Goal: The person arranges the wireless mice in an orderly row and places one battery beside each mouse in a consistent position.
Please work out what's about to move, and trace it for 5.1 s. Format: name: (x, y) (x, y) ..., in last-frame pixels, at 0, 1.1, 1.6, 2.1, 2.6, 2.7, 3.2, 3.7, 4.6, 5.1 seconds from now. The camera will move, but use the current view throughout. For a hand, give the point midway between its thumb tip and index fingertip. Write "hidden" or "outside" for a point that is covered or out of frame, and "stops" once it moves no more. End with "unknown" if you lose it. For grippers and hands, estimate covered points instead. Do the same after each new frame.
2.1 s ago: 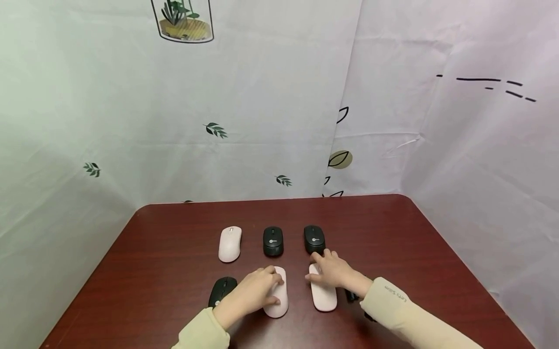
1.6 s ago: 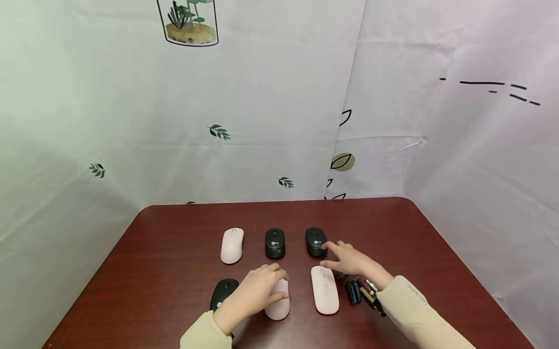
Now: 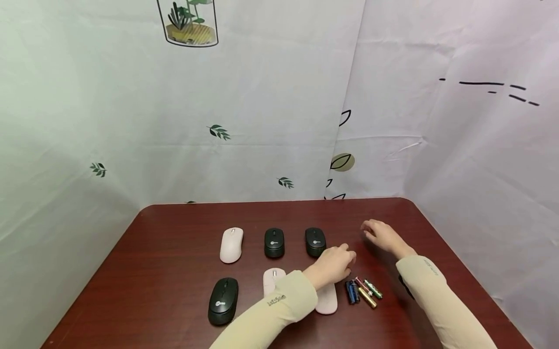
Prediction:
black battery with white lettering: hidden hidden hidden hidden (333, 251) (331, 250) (314, 247) (297, 250) (258, 267) (231, 277)
left hand: (350, 271) (346, 276) (352, 274) (346, 265) (334, 256) (332, 254) (315, 251) (299, 254) (258, 272) (230, 281)
right hand: (362, 233) (359, 240) (357, 241) (350, 238) (339, 235) (335, 236) (322, 238) (303, 240) (253, 248) (230, 249)

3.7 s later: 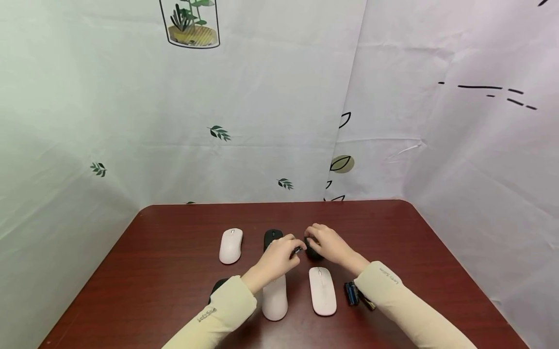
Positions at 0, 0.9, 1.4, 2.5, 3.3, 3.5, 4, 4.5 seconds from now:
black battery with white lettering: (296, 251) (257, 268) (231, 278) (214, 266) (213, 240) (214, 241) (217, 242) (218, 245)
left hand: (299, 255) (258, 273) (230, 282) (211, 270) (209, 242) stops
right hand: (303, 242) (252, 249) (229, 250) (221, 248) stops

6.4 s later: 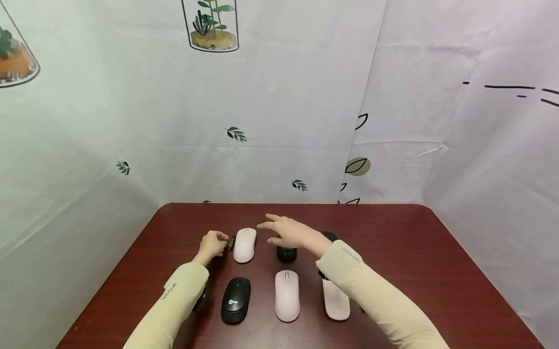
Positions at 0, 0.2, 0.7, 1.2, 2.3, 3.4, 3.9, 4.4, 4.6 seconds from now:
left hand: (220, 244) (221, 245) (224, 242) (244, 227) (337, 265) (368, 306) (366, 309) stops
right hand: (258, 237) (268, 235) (288, 240) (313, 236) (350, 230) (362, 236) (360, 237) (357, 237) (355, 238)

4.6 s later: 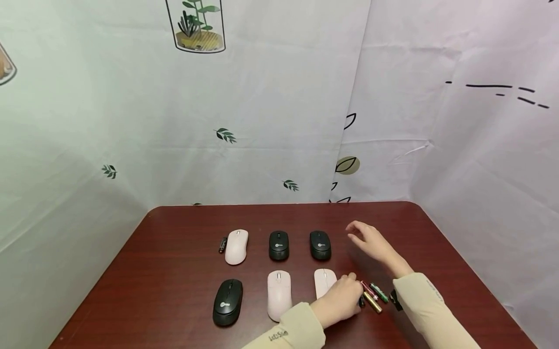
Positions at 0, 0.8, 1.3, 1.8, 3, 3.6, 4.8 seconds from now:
bright blue battery: hidden (341, 298) (325, 296) (303, 293) (263, 277) (260, 270) (264, 241)
left hand: (356, 306) (339, 306) (322, 308) (304, 301) (263, 283) (260, 277) (263, 249)
right hand: (345, 236) (325, 237) (310, 248) (298, 252) (271, 248) stops

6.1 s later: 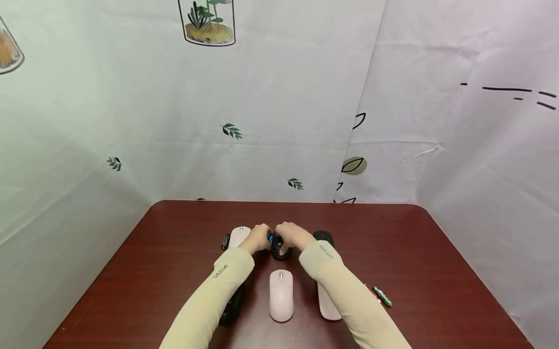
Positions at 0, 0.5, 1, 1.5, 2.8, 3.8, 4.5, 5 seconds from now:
left hand: (267, 243) (268, 241) (269, 240) (266, 245) (282, 236) (342, 279) (365, 304) (370, 304)
right hand: (275, 250) (275, 249) (274, 247) (271, 251) (294, 236) (341, 225) (365, 237) (373, 239)

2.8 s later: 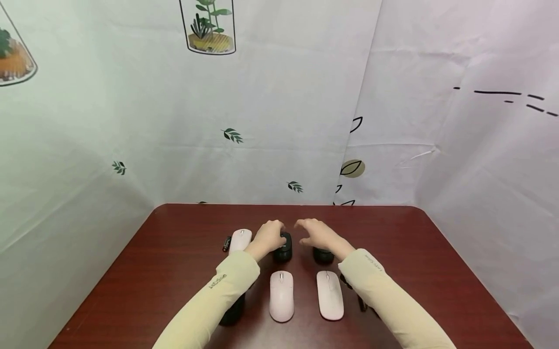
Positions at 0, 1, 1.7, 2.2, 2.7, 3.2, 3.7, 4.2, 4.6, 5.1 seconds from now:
dark navy battery: (362, 303) (362, 303) (362, 303) (363, 302) (364, 301) (364, 298) (361, 295) (356, 291) (350, 289) (338, 284)
left hand: (282, 238) (341, 279) (364, 303) (369, 304) (369, 307) (363, 304) (362, 303) (358, 303) (353, 300) (340, 294)
right hand: (294, 237) (340, 226) (364, 238) (372, 240) (370, 239) (371, 242) (365, 242) (357, 244) (352, 244) (340, 246)

